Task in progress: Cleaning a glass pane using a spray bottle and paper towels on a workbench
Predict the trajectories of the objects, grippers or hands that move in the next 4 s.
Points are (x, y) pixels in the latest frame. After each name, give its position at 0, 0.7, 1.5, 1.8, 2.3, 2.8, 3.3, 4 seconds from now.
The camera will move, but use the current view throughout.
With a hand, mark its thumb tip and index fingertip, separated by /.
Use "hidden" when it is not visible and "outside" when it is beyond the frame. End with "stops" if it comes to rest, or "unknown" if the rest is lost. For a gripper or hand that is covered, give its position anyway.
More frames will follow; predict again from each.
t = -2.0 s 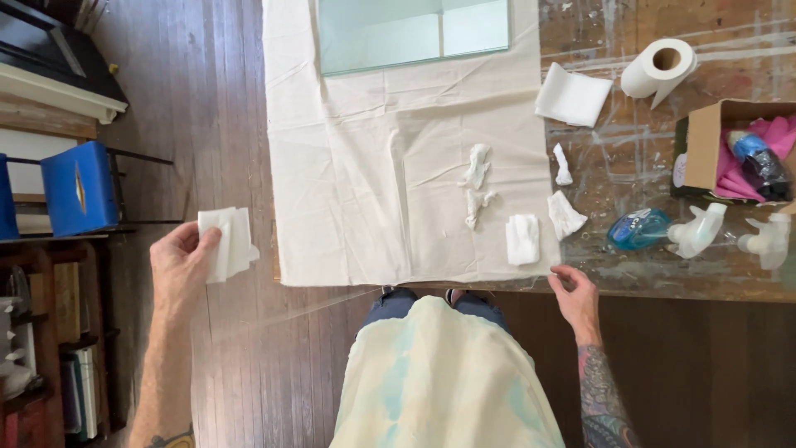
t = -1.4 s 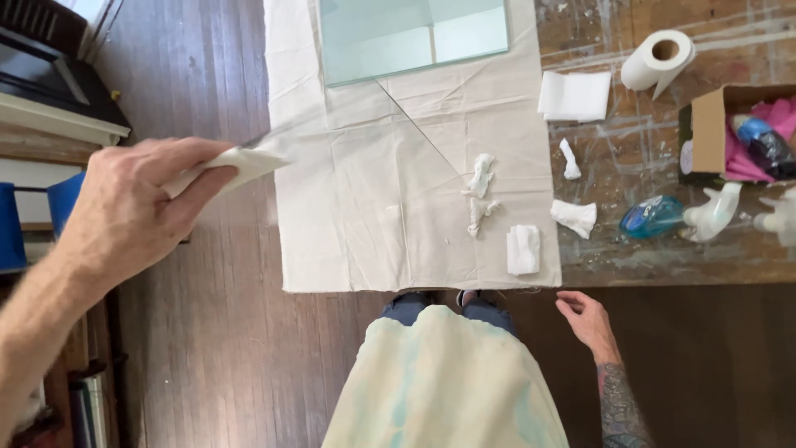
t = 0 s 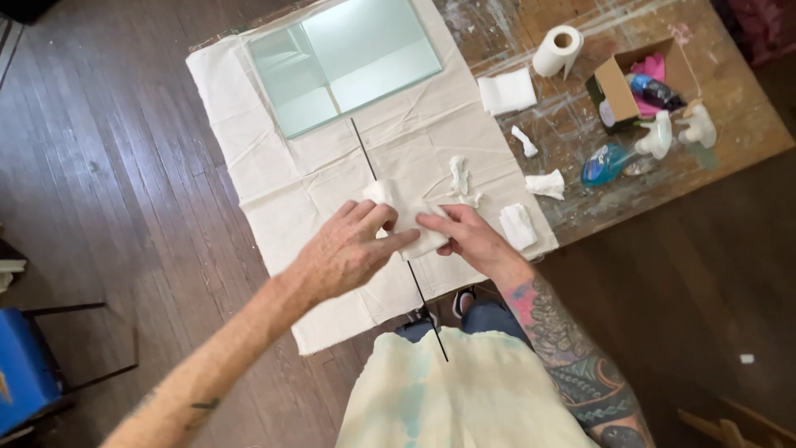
clear glass pane: (400, 246) (398, 248) (380, 245) (381, 255) (379, 242) (361, 236) (349, 250) (354, 255)
flat folded paper towel: (404, 224) (349, 244) (340, 280) (331, 286) (342, 275) (322, 283) (302, 293) (302, 295)
blue spray bottle: (619, 158) (619, 158) (619, 158) (616, 159) (577, 180) (524, 247) (569, 229) (590, 244)
left hand: (393, 244)/(414, 235) (347, 256)/(342, 242) (325, 281)/(321, 285) (313, 287)/(322, 286) (332, 279)/(328, 261) (306, 294)/(304, 278) (284, 304)/(286, 290) (286, 298)/(291, 287)
right hand: (422, 213)/(414, 217) (387, 310)/(379, 205) (618, 175)/(661, 153) (620, 138)/(636, 125) (556, 179)/(551, 168) (516, 260)/(512, 257) (558, 229)/(548, 223) (581, 234)/(575, 233)

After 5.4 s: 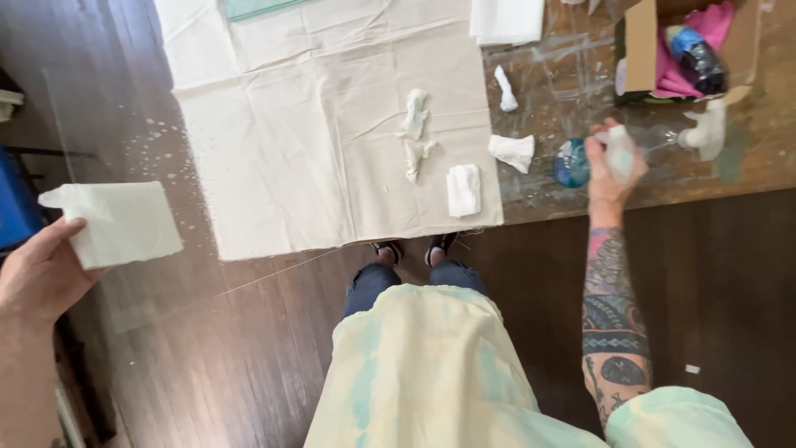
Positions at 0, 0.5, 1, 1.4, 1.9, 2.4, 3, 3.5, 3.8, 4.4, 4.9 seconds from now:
flat folded paper towel: (118, 224) (125, 227) (123, 230) (124, 236) (121, 233) (124, 230) (128, 230) (116, 227) (121, 226) (134, 224) (114, 219)
crumpled damp paper towel: (414, 113) (414, 113) (404, 107) (388, 122) (335, 114) (311, 116) (176, 113) (342, 144) (252, 144) (266, 169) (346, 175)
left hand: (84, 214)/(105, 197) (83, 218)/(109, 207) (86, 228)/(105, 222) (86, 233)/(102, 227) (81, 233)/(100, 226) (84, 231)/(110, 225) (90, 228)/(116, 220) (75, 225)/(102, 215) (82, 224)/(111, 214) (101, 222)/(123, 211) (78, 217)/(98, 208)
right hand: (591, 136)/(605, 121) (453, 170)/(468, 160) (411, 121)/(409, 106) (395, 139)/(396, 111) (344, 132)/(340, 114) (316, 133)/(310, 116) (188, 123)/(177, 105) (349, 156)/(346, 139) (260, 159)/(254, 138) (271, 173)/(272, 154) (348, 176)/(358, 165)

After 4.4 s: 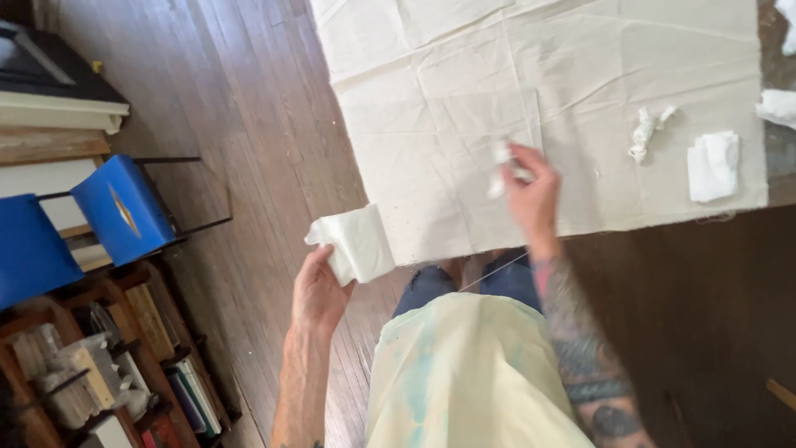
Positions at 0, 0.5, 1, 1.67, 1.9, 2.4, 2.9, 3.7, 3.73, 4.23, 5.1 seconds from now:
flat folded paper towel: (354, 244) (347, 243) (348, 245) (351, 228) (353, 243) (346, 241) (340, 233) (344, 234) (343, 233) (338, 236) (348, 228)
crumpled damp paper towel: (502, 168) (545, 163) (547, 155) (277, 262) (538, 187) (505, 193) (350, 280) (382, 276) (347, 296) (557, 224) (299, 385)
left hand: (327, 245)/(338, 230) (316, 244)/(331, 231) (317, 248)/(333, 232) (324, 243)/(338, 229) (325, 238)/(337, 225) (318, 242)/(332, 229) (316, 240)/(329, 231) (314, 242)/(330, 232) (314, 241)/(329, 232) (307, 244)/(322, 228) (320, 236)/(327, 225)
right hand: (496, 171)/(499, 148) (541, 163)/(553, 149) (543, 169)/(542, 154) (306, 298)/(290, 276) (528, 196)/(529, 175) (506, 214)/(501, 191) (366, 299)/(358, 273) (393, 293)/(384, 275) (359, 311)/(347, 295) (554, 227)/(553, 208) (328, 390)/(308, 371)

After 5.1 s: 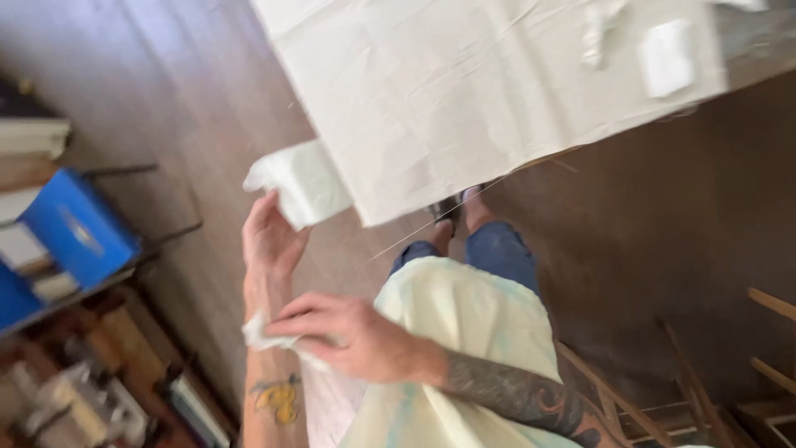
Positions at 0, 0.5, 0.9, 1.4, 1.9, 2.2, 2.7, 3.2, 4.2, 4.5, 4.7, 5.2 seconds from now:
clear glass pane: (379, 124) (384, 123) (374, 135) (362, 149) (368, 152) (374, 145) (378, 148) (379, 152) (389, 147) (379, 145) (380, 146) (381, 139)
flat folded paper towel: (302, 183) (284, 201) (282, 209) (279, 218) (289, 221) (296, 213) (302, 215) (297, 216) (324, 210) (309, 218) (308, 216) (314, 205)
crumpled damp paper towel: (271, 335) (692, 45) outside outside stops
thick folded paper towel pad: (668, 57) (668, 57) (668, 57) (654, 48) (656, 34) (580, 63) (667, 54) (483, 20) (155, 134) (463, 42) (486, 48) (106, 125)
off-white cloth sheet: (485, 31) (485, 31) (485, 31) (485, 31) outside outside outside outside stops
left hand: (275, 195)/(280, 183) (257, 206)/(269, 181) unknown
right hand: (304, 336)/(277, 318) (684, 51)/(696, 30) outside (648, 69)/(669, 41) (666, 51)/(668, 29) (584, 74)/(589, 53) (663, 76)/(673, 46) (482, 39)/(482, 17) (202, 154)/(178, 126) (459, 50)/(458, 26) (485, 56)/(482, 34) (166, 145)/(134, 124)

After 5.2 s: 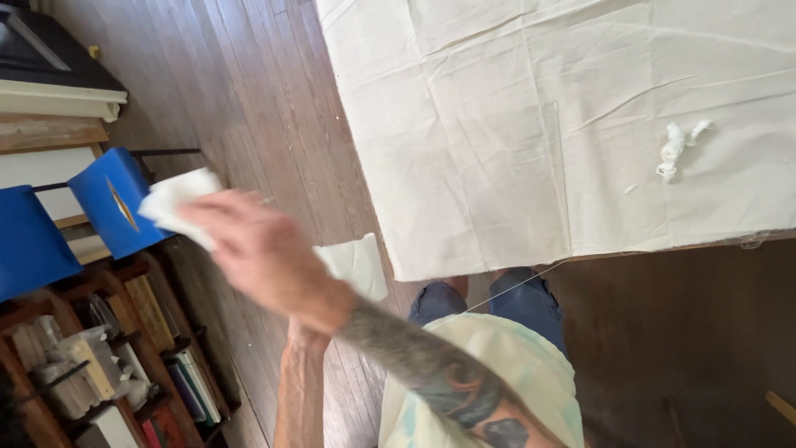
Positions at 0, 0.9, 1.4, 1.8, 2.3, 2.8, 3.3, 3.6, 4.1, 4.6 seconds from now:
flat folded paper towel: (353, 265) (367, 245) (342, 271) (345, 268) (336, 268) (335, 269) (338, 266) stops
thick folded paper towel pad: (179, 203) (244, 201) (550, 155) (190, 268) (564, 159) (564, 163) (370, 214) (398, 226) (458, 191) (553, 207)
right hand: (231, 221)/(205, 200) (263, 237)/(251, 211) (539, 165)/(542, 147) (255, 283)/(235, 262) (560, 166)/(573, 152) (569, 172)/(575, 155) (389, 239)/(386, 220) (409, 236)/(402, 216) (465, 209)/(463, 193) (542, 216)/(550, 201)

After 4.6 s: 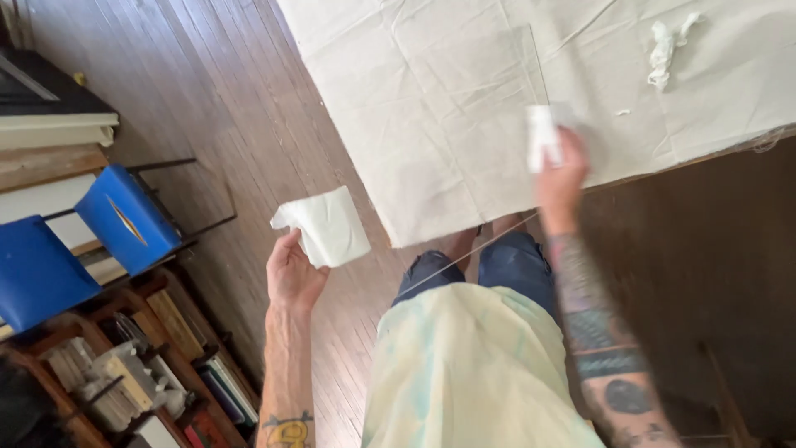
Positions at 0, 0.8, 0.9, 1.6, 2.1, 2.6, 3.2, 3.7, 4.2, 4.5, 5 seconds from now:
clear glass pane: (425, 152) (425, 148) (426, 144) (431, 147) (433, 155) (433, 159) (435, 161) (422, 168) (430, 163) (430, 163) (424, 161)
thick folded paper towel pad: (545, 136) (395, 213) (514, 157) (251, 334) (562, 154) (274, 415) (585, 157) (501, 212) (473, 257) (571, 198) (659, 141)
right hand: (536, 147)/(542, 130) (408, 232)/(406, 207) (506, 177)/(514, 160) (299, 338)/(269, 321) (567, 178)/(568, 152) (311, 389)/(288, 374) (596, 183)/(594, 152) (509, 244)/(504, 215) (482, 280)/(465, 252) (607, 205)/(595, 182) (679, 148)/(692, 135)

